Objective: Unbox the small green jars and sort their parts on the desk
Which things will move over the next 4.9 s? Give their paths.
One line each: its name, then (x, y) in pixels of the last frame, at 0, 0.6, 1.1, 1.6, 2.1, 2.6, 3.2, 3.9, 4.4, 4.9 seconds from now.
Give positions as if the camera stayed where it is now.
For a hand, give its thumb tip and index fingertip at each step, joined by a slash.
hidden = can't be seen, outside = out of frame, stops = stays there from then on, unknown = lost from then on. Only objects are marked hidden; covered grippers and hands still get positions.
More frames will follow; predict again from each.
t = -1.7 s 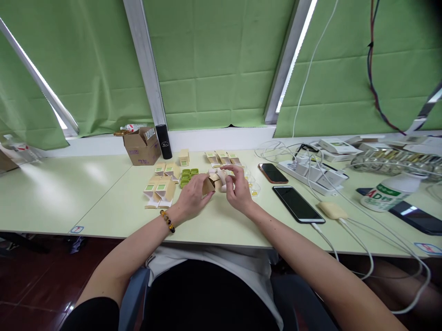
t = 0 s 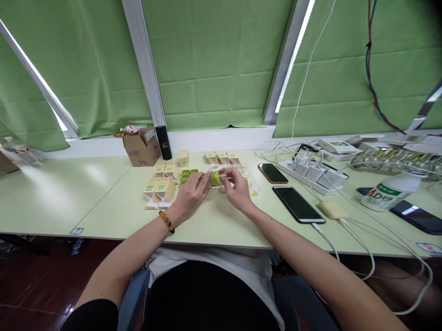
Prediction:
small beige carton with green label: (208, 180) (207, 178) (206, 179) (193, 174) (196, 173) (194, 170) (204, 167) (213, 163) (211, 166) (210, 165)
green jar cap: (215, 178) (222, 185) (215, 192) (223, 205) (217, 192) (215, 199) stops
clear plastic jar body: hidden (218, 187) (215, 197) (220, 210) (216, 203) (215, 207) stops
left hand: (205, 186)/(211, 171) (202, 185)/(209, 169) (204, 187)/(214, 173) (194, 176)/(192, 159) (194, 174)/(190, 159) (190, 170)/(192, 166) (195, 166)/(200, 158) (210, 179)/(205, 164) stops
right hand: (220, 175)/(223, 178) (224, 177)/(228, 180) (213, 185)/(219, 187) (223, 200)/(222, 202) (217, 186)/(216, 188) (216, 194)/(214, 197) (214, 173)/(208, 174) (217, 167)/(215, 169) (214, 170)/(214, 170) (213, 171)/(213, 169)

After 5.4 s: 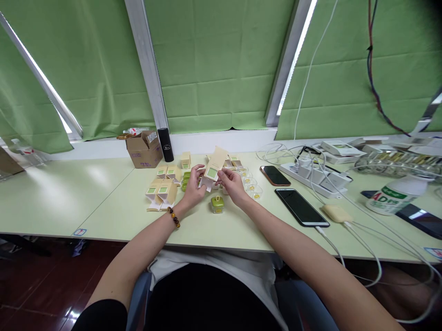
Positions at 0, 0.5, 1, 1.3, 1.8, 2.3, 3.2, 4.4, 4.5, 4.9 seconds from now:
small beige carton with green label: (215, 167) (215, 167) (215, 167) (215, 169) (219, 169) (211, 177) (210, 158) (201, 163) stops
left hand: (210, 185)/(205, 167) (211, 179)/(207, 169) (213, 181)/(207, 169) (206, 173)/(207, 168) (203, 171)/(204, 169) (203, 173)/(201, 166) (203, 168)/(201, 171) (203, 160)/(198, 162) (202, 163)/(200, 161) (206, 169)/(206, 170)
right hand: (218, 171)/(216, 173) (220, 169)/(218, 173) (219, 169)/(215, 173) (220, 169)/(217, 169) (223, 168)/(222, 166) (219, 178)/(214, 173) (228, 170)/(235, 159) (235, 163)/(233, 163) stops

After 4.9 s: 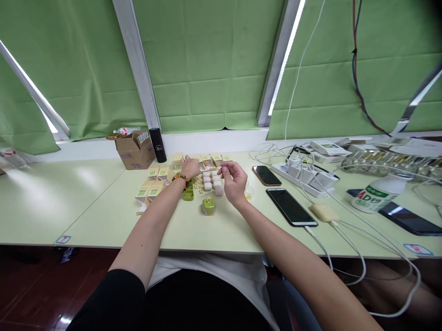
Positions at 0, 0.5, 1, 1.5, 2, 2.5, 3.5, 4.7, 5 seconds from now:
green jar cap: (209, 204) (209, 204) (207, 187) (198, 179) (200, 180) (199, 178) (189, 175) (186, 172) (186, 172)
clear plastic jar body: (209, 211) (209, 211) (209, 194) (204, 180) (204, 182) (206, 181) (206, 180) (213, 172) (220, 164)
small yellow ring: (209, 200) (209, 200) (204, 183) (193, 175) (193, 182) (193, 179) hidden hidden hidden
left hand: (198, 170)/(198, 171) (200, 196)/(210, 187) (208, 195)/(211, 185) (200, 184)/(202, 173) (202, 187)/(200, 171) (204, 185)/(199, 173) (188, 170)/(186, 174) (184, 167)/(182, 172) (184, 167)/(181, 172)
right hand: (223, 167)/(221, 167) (222, 164)/(221, 165) (216, 173)/(216, 170) (209, 177)/(206, 179) (205, 183)/(208, 175) (204, 184)/(210, 172) (202, 188)/(205, 175) (219, 171)/(219, 173) (225, 167)/(228, 168)

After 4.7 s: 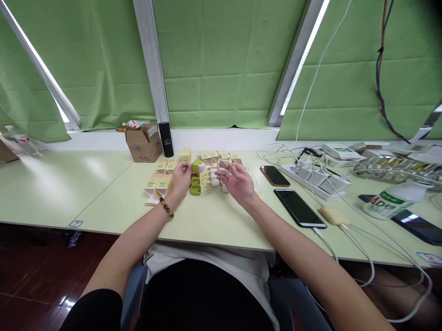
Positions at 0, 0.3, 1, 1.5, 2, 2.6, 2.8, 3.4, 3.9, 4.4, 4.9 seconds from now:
green jar cap: (195, 166) (195, 166) (196, 167) (196, 167) (197, 169) (207, 173) (212, 173) stops
clear plastic jar body: (225, 166) (233, 159) (241, 190) (239, 190) (241, 191) (245, 192) stops
white jar insert: (202, 167) (201, 167) (201, 167) (202, 167) (204, 169) (213, 173) (215, 171) (211, 172) (208, 172) (209, 174) (211, 177)
left hand: (194, 161)/(191, 166) (194, 161)/(191, 166) (195, 161)/(191, 166) (195, 162)/(191, 167) (200, 166)/(195, 167) (211, 175)/(206, 176) (206, 173)/(205, 169) (205, 177)/(213, 169) (207, 177)/(211, 166) (210, 178)/(212, 168) (213, 180)/(214, 173)
right hand: (231, 166)/(229, 168) (238, 162)/(239, 164) (246, 192)/(243, 196) (246, 192)/(243, 194) (207, 179)/(209, 159) (207, 180)/(213, 168) (209, 179)/(215, 167) (208, 179)/(212, 167) (213, 175)/(211, 163) (214, 174)/(210, 167) (213, 175)/(208, 169)

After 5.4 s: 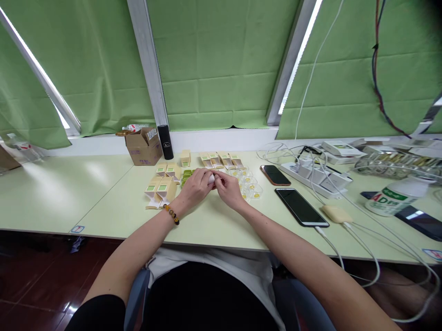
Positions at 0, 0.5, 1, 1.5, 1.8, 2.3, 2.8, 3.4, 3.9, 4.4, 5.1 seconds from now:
green jar cap: (213, 175) (214, 176) (218, 169) (220, 166) (228, 161) (229, 161) (227, 162) (221, 165) (215, 170) (216, 173) (215, 175)
white jar insert: (211, 178) (208, 176) (200, 166) (195, 165) (207, 172) (215, 176) (216, 176) (215, 190) stops
left hand: (213, 181)/(214, 175) (209, 180)/(211, 171) (201, 170)/(200, 163) (193, 164)/(197, 160) (209, 174)/(205, 164) (217, 189)/(215, 191) (218, 190)/(217, 190) (210, 172)/(213, 160) (211, 176)/(209, 168) (207, 176)/(206, 163) (208, 176)/(210, 174)
right hand: (214, 175)/(207, 172) (213, 181)/(208, 171) (218, 174)/(219, 165) (220, 171)/(223, 162) (228, 166)/(232, 158) (228, 166)/(232, 158) (227, 167)/(230, 158) (223, 171)/(225, 160) (214, 180)/(221, 166) (212, 180)/(218, 169) (212, 182)/(214, 170)

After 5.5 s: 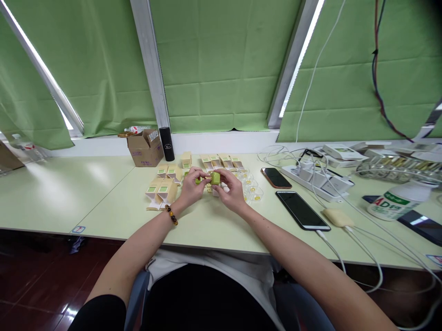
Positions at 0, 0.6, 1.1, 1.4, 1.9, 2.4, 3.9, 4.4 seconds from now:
green jar cap: (215, 178) (215, 179) (215, 177) (214, 179) (213, 177) (212, 182) (203, 168) (196, 164)
left hand: (209, 179)/(209, 178) (211, 179)/(210, 181) (210, 181)/(211, 172) (214, 181)/(215, 170) (214, 184)/(212, 171) (213, 184)/(216, 175) (203, 173)/(198, 162) (196, 165)/(193, 166)
right hand: (212, 184)/(214, 172) (212, 185)/(213, 173) (213, 183)/(213, 170) (214, 186)/(211, 170) (219, 180)/(214, 175) (219, 179)/(214, 181) (216, 182)/(212, 185) (212, 189)/(209, 193)

